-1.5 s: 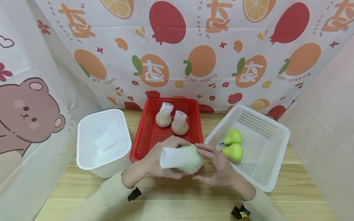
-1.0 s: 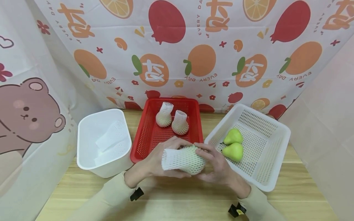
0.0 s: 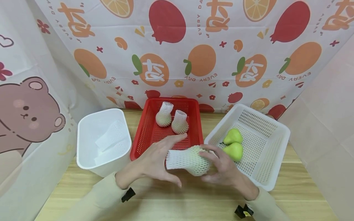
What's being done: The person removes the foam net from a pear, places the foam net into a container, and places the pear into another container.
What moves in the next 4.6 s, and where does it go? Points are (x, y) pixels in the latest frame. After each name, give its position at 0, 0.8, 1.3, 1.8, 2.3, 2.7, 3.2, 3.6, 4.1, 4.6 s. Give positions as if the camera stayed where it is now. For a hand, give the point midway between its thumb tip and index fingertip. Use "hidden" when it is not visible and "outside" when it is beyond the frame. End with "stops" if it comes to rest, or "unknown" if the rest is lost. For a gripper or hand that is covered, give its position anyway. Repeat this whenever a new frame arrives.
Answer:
green pear: (196, 161) (199, 165) (199, 166) (196, 167) (192, 167) (190, 166) (190, 166) (192, 167) (193, 167) (199, 166)
white foam net: (188, 160) (191, 164) (191, 166) (191, 167) (189, 167) (185, 167) (185, 167) (187, 168) (188, 168) (185, 167)
left hand: (176, 160) (182, 163) (186, 166) (186, 168) (184, 168) (180, 168) (179, 168) (181, 168) (182, 168) (179, 167)
right hand: (191, 164) (191, 170) (188, 172) (186, 174) (189, 170) (194, 169) (192, 167) (189, 168) (187, 170) (191, 167)

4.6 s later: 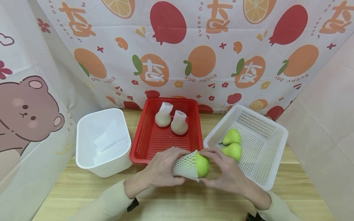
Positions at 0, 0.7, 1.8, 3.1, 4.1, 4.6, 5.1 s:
green pear: (199, 166) (211, 162) (230, 156) (245, 151) (251, 142) (253, 139) (257, 141)
white foam net: (185, 166) (168, 161) (129, 134) (113, 135) (114, 132) stops
left hand: (179, 167) (161, 162) (119, 137) (105, 137) (109, 134) (124, 143) (137, 153)
right hand: (191, 167) (205, 165) (225, 161) (238, 154) (245, 144) (245, 141) (249, 143)

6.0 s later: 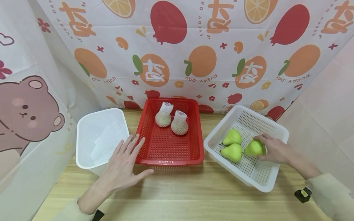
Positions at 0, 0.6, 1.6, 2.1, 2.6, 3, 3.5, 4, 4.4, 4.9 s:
left hand: (139, 155) (140, 155) (142, 155) (146, 154) (148, 153) (150, 151) (156, 143) (164, 134) (165, 128) (166, 126)
right hand: (247, 149) (247, 151) (244, 146) (238, 144) (226, 151) (215, 157) (209, 162) unknown

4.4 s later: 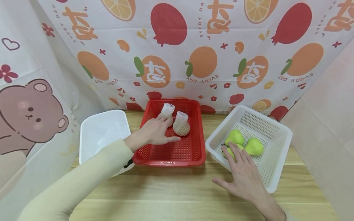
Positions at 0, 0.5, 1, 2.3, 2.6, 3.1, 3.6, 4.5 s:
pear wrapped in foam net: (181, 125) (181, 125) (181, 125) (189, 124) (189, 124) (190, 125) (190, 126) (186, 128)
left hand: (166, 129) (168, 126) (169, 129) (177, 128) (177, 129) (178, 129) (177, 130) (173, 133)

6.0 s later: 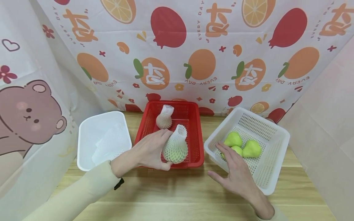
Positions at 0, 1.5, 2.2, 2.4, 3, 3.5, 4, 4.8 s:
pear wrapped in foam net: (176, 146) (171, 156) (171, 157) (170, 159) (170, 160) (170, 162) (171, 179) (176, 194)
left hand: (165, 151) (159, 161) (159, 161) (158, 164) (158, 165) (157, 167) (158, 183) (163, 198)

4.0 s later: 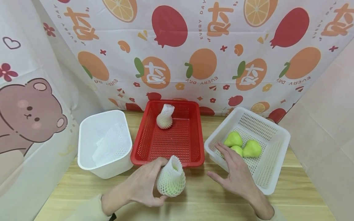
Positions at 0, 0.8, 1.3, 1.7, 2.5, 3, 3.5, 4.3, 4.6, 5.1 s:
pear wrapped in foam net: (171, 178) (176, 193) (175, 195) (175, 195) (176, 198) (181, 189) (184, 176) (191, 171) (193, 170) (195, 171)
left hand: (158, 182) (163, 197) (163, 199) (163, 198) (166, 200) (169, 191) (172, 179) (178, 172) stops
right hand: (202, 160) (203, 160) (204, 161) (204, 161) (204, 161) (203, 162) (197, 171) (188, 174) stops

